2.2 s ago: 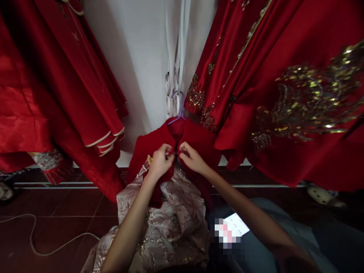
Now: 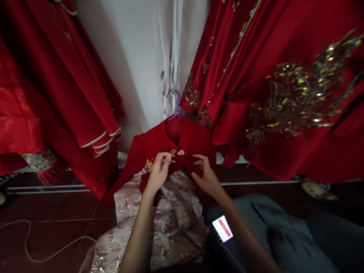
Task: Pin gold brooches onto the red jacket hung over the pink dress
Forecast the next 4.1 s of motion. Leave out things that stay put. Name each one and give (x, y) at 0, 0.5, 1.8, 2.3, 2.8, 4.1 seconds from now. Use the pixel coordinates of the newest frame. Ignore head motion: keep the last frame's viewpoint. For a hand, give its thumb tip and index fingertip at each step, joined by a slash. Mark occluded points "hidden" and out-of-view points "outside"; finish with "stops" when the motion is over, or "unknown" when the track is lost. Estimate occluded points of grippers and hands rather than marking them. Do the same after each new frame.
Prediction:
red jacket: (173, 150) (172, 151) (172, 158) stops
gold tasseled brooch: (148, 165) (148, 165) (152, 164) (153, 162) (155, 161) (153, 164)
left hand: (170, 158)/(176, 159) (167, 173)/(166, 176) (161, 167)/(157, 161) (160, 166)/(157, 160) (160, 165)/(158, 161) (170, 182)/(173, 179)
right hand: (193, 173)/(194, 156) (203, 168)/(209, 167) (165, 170)/(166, 160) (163, 164)/(158, 158) (164, 163)/(157, 156) (183, 176)/(186, 173)

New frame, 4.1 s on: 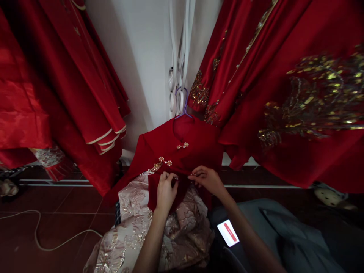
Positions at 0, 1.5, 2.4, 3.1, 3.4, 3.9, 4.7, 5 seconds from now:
left hand: (176, 182)/(179, 180) (175, 184)/(174, 179) (175, 184)/(176, 183) (176, 185)/(176, 185) (168, 170)/(166, 167) (165, 163)/(165, 160) stops
right hand: (190, 178)/(193, 174) (184, 181)/(182, 177) (182, 185)/(180, 183) (183, 183)/(181, 182) stops

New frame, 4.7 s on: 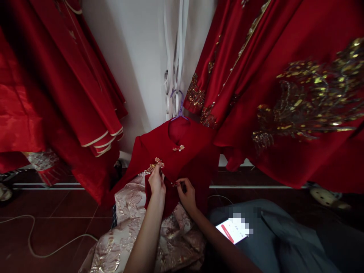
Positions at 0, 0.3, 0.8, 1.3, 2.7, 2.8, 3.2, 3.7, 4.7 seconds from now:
red jacket: (175, 161) (176, 161) (175, 161) (175, 161) (173, 166) (173, 166) (166, 157) (139, 176) (138, 183)
pink brocade dress: (159, 235) (159, 235) (159, 235) (159, 235) (159, 235) (159, 235) (159, 235) (172, 208) (175, 205)
left hand: (160, 164)/(160, 163) (161, 163)/(161, 163) (161, 165)/(162, 164) (162, 168)/(163, 168) (179, 146)/(181, 145) (177, 145)/(179, 142) (142, 140)/(143, 126) (129, 170)/(128, 170) (144, 134)/(144, 136)
right hand: (180, 184)/(177, 183) (180, 185)/(177, 183) (179, 184)/(177, 183) (179, 185)/(177, 184) (193, 142)/(189, 137) (185, 136)/(183, 130) (190, 135)/(200, 135) (217, 143)/(215, 144) (217, 135)/(215, 132)

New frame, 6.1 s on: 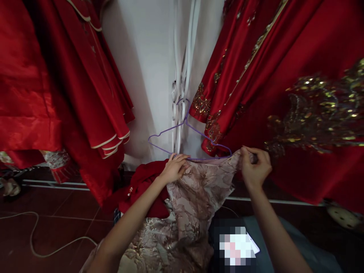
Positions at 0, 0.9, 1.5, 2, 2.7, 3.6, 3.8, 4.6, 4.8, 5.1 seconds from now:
red jacket: (142, 186) (142, 186) (142, 186) (142, 186) (142, 186) (142, 190) (145, 178) (158, 179) (158, 177) (164, 171)
left hand: (187, 167)/(190, 168) (190, 170)/(193, 171) (187, 162)/(189, 163) (146, 152)/(148, 154) (148, 146)/(149, 146) (132, 168)/(132, 169) (146, 136)/(146, 137) (159, 133)/(160, 138) (159, 134)/(161, 138) (165, 142)/(164, 144)
right hand: (245, 150)/(246, 148) (226, 138)/(225, 135) (216, 137)/(214, 137) (218, 135)/(217, 135) (218, 136)/(216, 135) (215, 138)/(213, 138) (214, 140)/(212, 139) (182, 149)/(177, 149) (183, 153)/(181, 154) (201, 131)/(205, 130)

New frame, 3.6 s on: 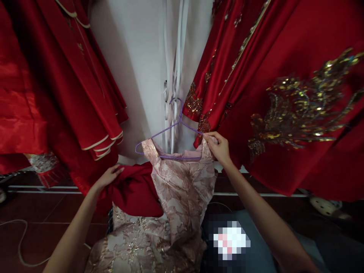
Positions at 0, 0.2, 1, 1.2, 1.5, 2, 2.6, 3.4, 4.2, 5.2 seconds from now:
red jacket: (135, 190) (137, 178) (148, 178) (149, 176) (156, 170) (155, 179) (154, 173) (152, 166) (159, 163) (169, 156)
pink brocade dress: (172, 212) (172, 212) (167, 219) stops
left hand: (125, 168)/(125, 169) (139, 135)/(139, 137) (151, 132)/(152, 137) (151, 133)/(153, 138) (157, 141)/(156, 144) (153, 138)/(151, 142) (150, 138)/(149, 142) (149, 142)/(147, 145) (156, 149)/(154, 150) (170, 166)/(168, 162)
right hand: (206, 136)/(204, 136) (205, 138)/(203, 137) (174, 147)/(170, 148) (175, 152)/(173, 152) (193, 130)/(196, 129) (186, 146)/(183, 146) (175, 149)/(175, 141) (222, 129)/(218, 126) (187, 153)/(190, 154) (179, 168)/(176, 161)

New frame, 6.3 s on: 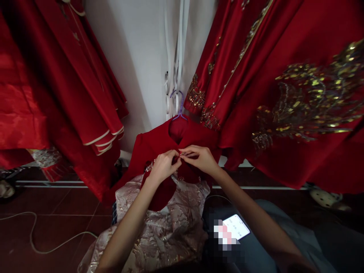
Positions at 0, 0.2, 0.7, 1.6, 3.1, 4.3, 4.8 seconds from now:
red jacket: (173, 149) (173, 148) (173, 151) (172, 153) (175, 159) stops
small gold flower brooch: (180, 155) (180, 155) (175, 146) stops
left hand: (179, 160)/(180, 158) (180, 159)/(181, 160) (180, 170)/(185, 160) (180, 161)/(181, 157) (160, 170)/(157, 166) (160, 163)/(157, 159) (157, 163)/(156, 159)
right hand: (183, 158)/(179, 151) (184, 158)/(180, 152) (190, 172)/(192, 154) (189, 152)/(186, 149) (171, 172)/(175, 166) (164, 161)/(161, 154) (163, 160)/(160, 153)

